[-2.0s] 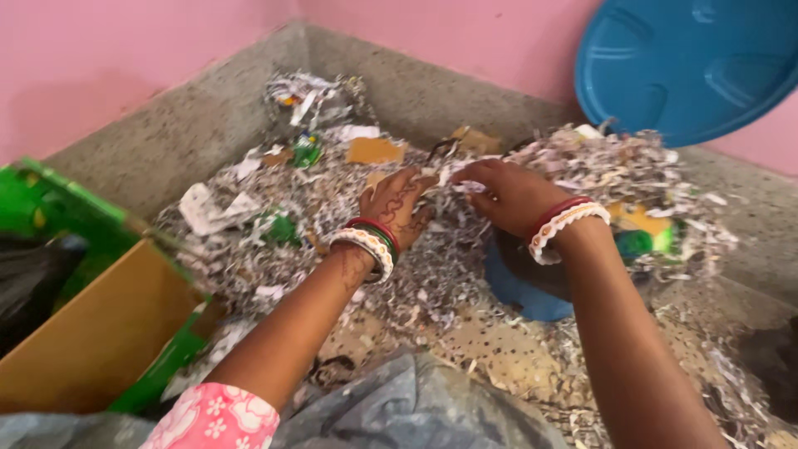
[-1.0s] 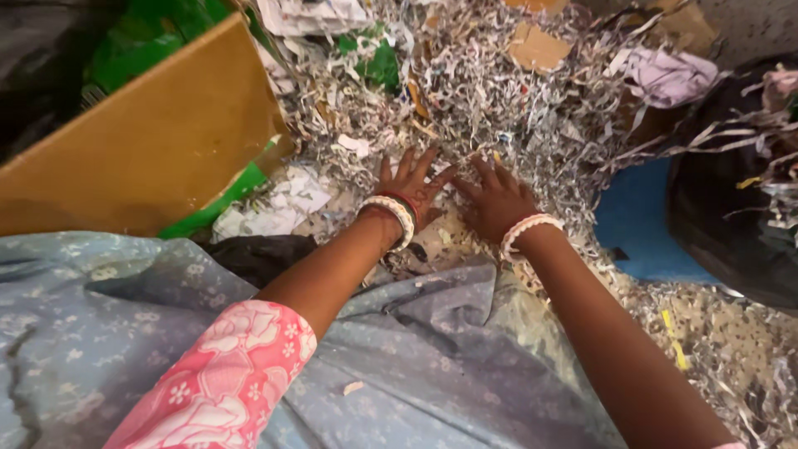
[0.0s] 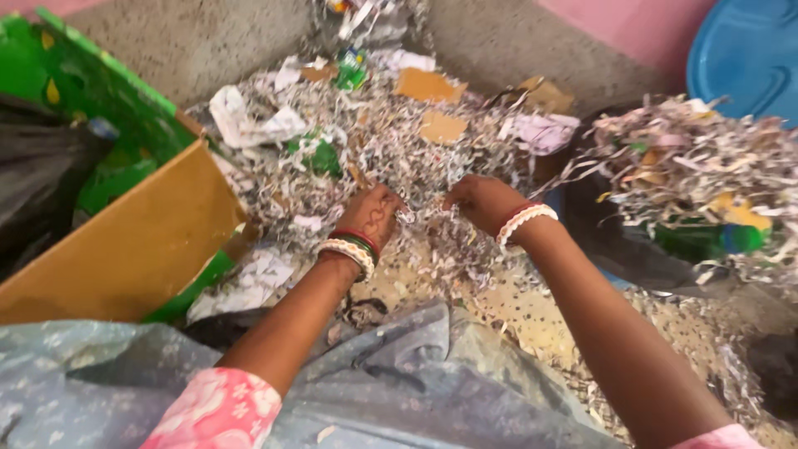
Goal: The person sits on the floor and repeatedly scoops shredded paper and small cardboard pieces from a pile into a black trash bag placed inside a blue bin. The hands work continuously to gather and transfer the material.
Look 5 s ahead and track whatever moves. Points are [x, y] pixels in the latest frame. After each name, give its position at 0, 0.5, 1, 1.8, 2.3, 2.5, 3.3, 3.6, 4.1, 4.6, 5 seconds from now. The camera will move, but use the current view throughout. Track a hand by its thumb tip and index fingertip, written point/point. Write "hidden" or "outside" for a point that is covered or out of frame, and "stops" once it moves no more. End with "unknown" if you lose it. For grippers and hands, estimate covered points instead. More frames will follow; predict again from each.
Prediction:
small bunch of shredded paper: [430, 218] [588, 111] outside hidden hidden hidden hidden hidden hidden hidden hidden
irregular tan cardboard piece: [546, 96] [546, 96] [546, 96] [546, 96] [546, 96] [546, 96] [546, 96] [546, 96] [546, 96] [546, 96] [519, 95]
crushed dark green plastic: [317, 156] [317, 156] [317, 156] [317, 156] [317, 156] [317, 156] [317, 156] [317, 156] [326, 145] [333, 191] [267, 279]
large crumpled white paper: [253, 122] [253, 122] [253, 122] [253, 122] [253, 122] [253, 122] [253, 122] [253, 122] [253, 122] [253, 122] [297, 134]
left hand: [396, 199]/[397, 207] [569, 75]/[571, 85] outside [687, 108]/[685, 11] [439, 184]/[429, 131] [394, 219]/[384, 171] [344, 221]/[322, 186] [354, 202]/[330, 166] [363, 215]/[354, 192] [371, 247]/[372, 240] [317, 122]/[288, 94]
right hand: [463, 211]/[449, 209] [660, 121]/[626, 119] outside [713, 55]/outside [481, 187]/[489, 129] [429, 216]/[430, 167] [413, 229]/[418, 192] [399, 159]/[404, 122] [403, 181]/[407, 149] [433, 223]/[432, 192] [494, 108]/[536, 90]

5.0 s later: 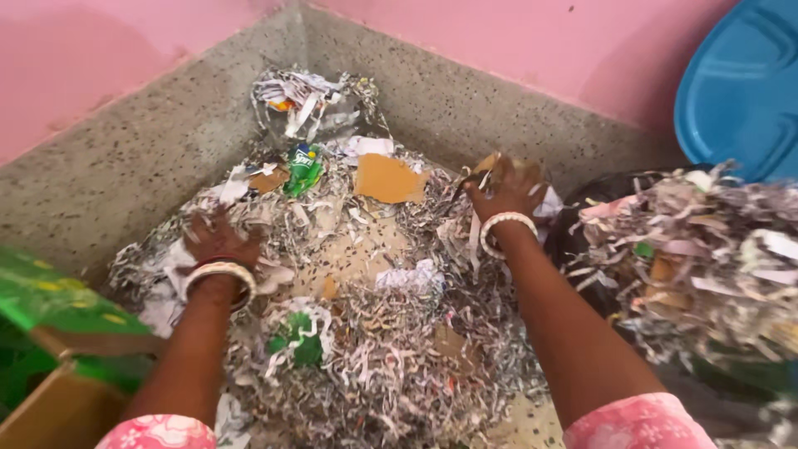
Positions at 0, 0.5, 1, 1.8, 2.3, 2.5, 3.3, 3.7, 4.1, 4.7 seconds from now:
crumpled pale pink paper: hidden hidden [427, 279] [472, 308] [469, 322] [470, 320] [507, 281] [723, 171] outside [767, 195]
crumpled white printed paper: hidden hidden hidden hidden [392, 355] [387, 356] [414, 330] [673, 235] outside [751, 261]
orange-brown cardboard piece: [390, 180] [368, 166] [373, 216] [363, 239] stops
irregular tan cardboard piece: [489, 166] [437, 170] [413, 243] [433, 269] stops
crushed green Sprite bottle: [302, 170] [309, 156] [262, 214] stops
green and yellow wrapper: hidden [319, 165] [332, 221] [306, 248] stops
large crumpled white paper: [231, 266] [308, 280] [238, 410] stops
left hand: [259, 233]/[218, 206] [332, 226]/[303, 201] [357, 319]/[335, 288] [375, 379]/[395, 344] [372, 362]/[392, 344] [361, 360]/[390, 341] [387, 329]/[402, 289] [636, 211]/[716, 125] outside [730, 208]/[789, 161]
right hand: [465, 186]/[506, 157] [418, 215]/[435, 184] [421, 305]/[410, 264] [481, 355]/[477, 313] [476, 376]/[473, 318] [472, 370]/[481, 313] [586, 342]/[553, 293] outside unknown

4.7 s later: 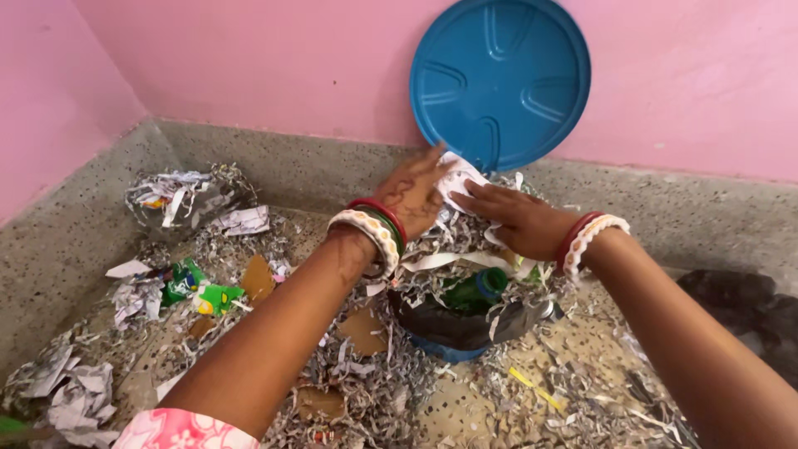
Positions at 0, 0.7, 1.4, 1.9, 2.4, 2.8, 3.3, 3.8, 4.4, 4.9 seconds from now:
crumpled pale pink paper: [459, 177] [463, 209] [410, 198] [411, 224] stops
crumpled white printed paper: [444, 218] hidden hidden [420, 224] [420, 224] [420, 224] [420, 224] [420, 224] hidden hidden
torn tan cardboard piece: [363, 331] [363, 331] [363, 331] [363, 331] [353, 333] [347, 334] [356, 318] [327, 296] [359, 187] outside
orange printed cardboard scrap with shreds: [319, 402] [319, 402] [319, 402] [319, 402] [319, 402] [315, 418] [307, 375] [280, 349] [263, 274] [426, 119]
left hand: [420, 192]/[440, 158] [442, 241]/[442, 220] [404, 240]/[415, 189] [329, 316]/[327, 263] [308, 377]/[313, 339] [312, 440]/[320, 389] [284, 396]/[302, 369] [245, 375]/[267, 339] [207, 300]/[217, 258] [373, 113]/[402, 35]
right hand: [492, 231]/[447, 193] [521, 147]/[512, 136] [433, 198]/[411, 164] [334, 295]/[307, 269] [337, 375]/[311, 350] [353, 385]/[333, 340] [348, 337]/[342, 323] [332, 301]/[317, 291] [366, 201]/[345, 180] outside

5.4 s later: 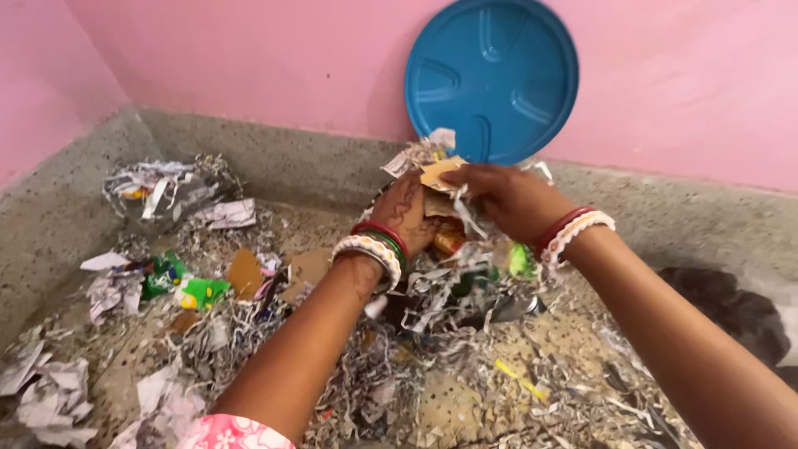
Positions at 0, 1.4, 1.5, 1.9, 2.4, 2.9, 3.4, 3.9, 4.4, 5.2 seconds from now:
torn tan cardboard piece: [443, 175] [482, 171] [482, 171] [482, 171] [482, 171] [482, 171] hidden hidden hidden hidden
bunch of shreds with yellow cardboard strip: hidden [355, 283] [348, 290] [358, 320] [326, 280] [344, 190] [529, 122] [489, 192] [467, 213] hidden
left hand: [441, 218]/[423, 165] [357, 298]/[334, 268] [352, 310]/[337, 279] [339, 341]/[351, 329] [303, 312]/[312, 287] [311, 210]/[321, 176] [492, 121]/[499, 82] [486, 239]/[472, 190] [475, 247]/[460, 183] [464, 258]/[452, 212]
right hand: [477, 195]/[451, 171] [361, 318]/[349, 313] [371, 345]/[354, 331] [379, 356]/[361, 347] [358, 313]/[343, 315] [399, 216]/[372, 216] [585, 125]/[566, 95] [510, 201]/[488, 150] [474, 226]/[470, 184] [524, 316]/[522, 316]

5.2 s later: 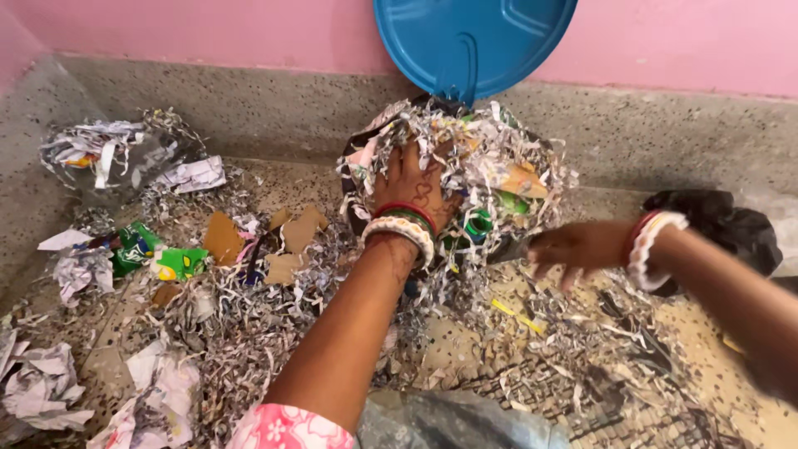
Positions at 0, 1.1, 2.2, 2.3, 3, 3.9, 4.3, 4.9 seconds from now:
large bunch of shredded paper: hidden hidden hidden hidden hidden [305, 355] [314, 362] [316, 339]
left hand: [460, 199]/[444, 148] [461, 156]/[458, 137] [478, 185]/[479, 141] [478, 187]/[477, 143] [423, 190]/[420, 121] [279, 355]/[286, 324] [285, 390]/[290, 348] [272, 345]/[280, 341]
right hand: [529, 254]/[524, 254] [553, 151]/[540, 199] [511, 216]/[511, 172] [511, 215]/[510, 173] [469, 135]/[466, 99] [325, 340]/[309, 328] [358, 370]/[329, 343] [339, 328]/[331, 330]

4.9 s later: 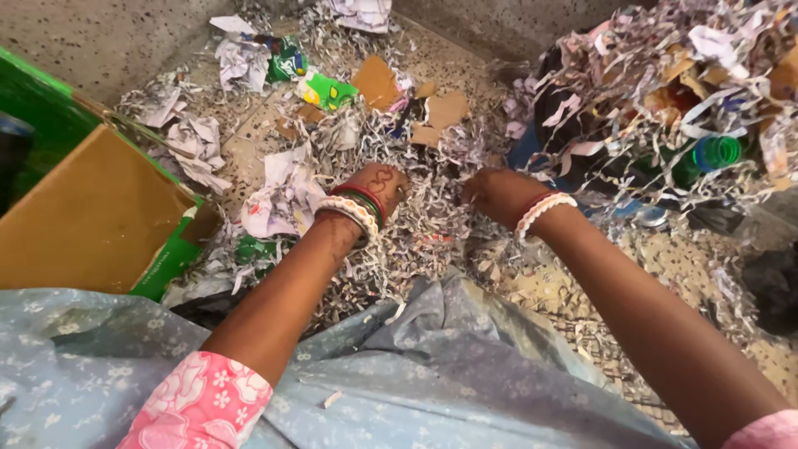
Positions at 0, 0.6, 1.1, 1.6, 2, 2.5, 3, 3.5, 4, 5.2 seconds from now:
large bunch of shredded paper: [434, 206] [459, 146] [547, 76] outside [777, 26] [671, 56] [602, 45] [709, 53] stops
left hand: [399, 191]/[403, 192] [416, 135]/[420, 117] outside outside outside [720, 98]/[766, 21] [593, 85]/[642, 18] [520, 130]/[555, 101] [407, 175]/[408, 135] [399, 162]/[405, 154]
right hand: [476, 201]/[464, 201] [544, 126]/[524, 128] [767, 1]/outside outside outside [771, 67]/[784, 8] outside [586, 96]/[591, 27] [479, 206]/[472, 165] [507, 163]/[494, 155]

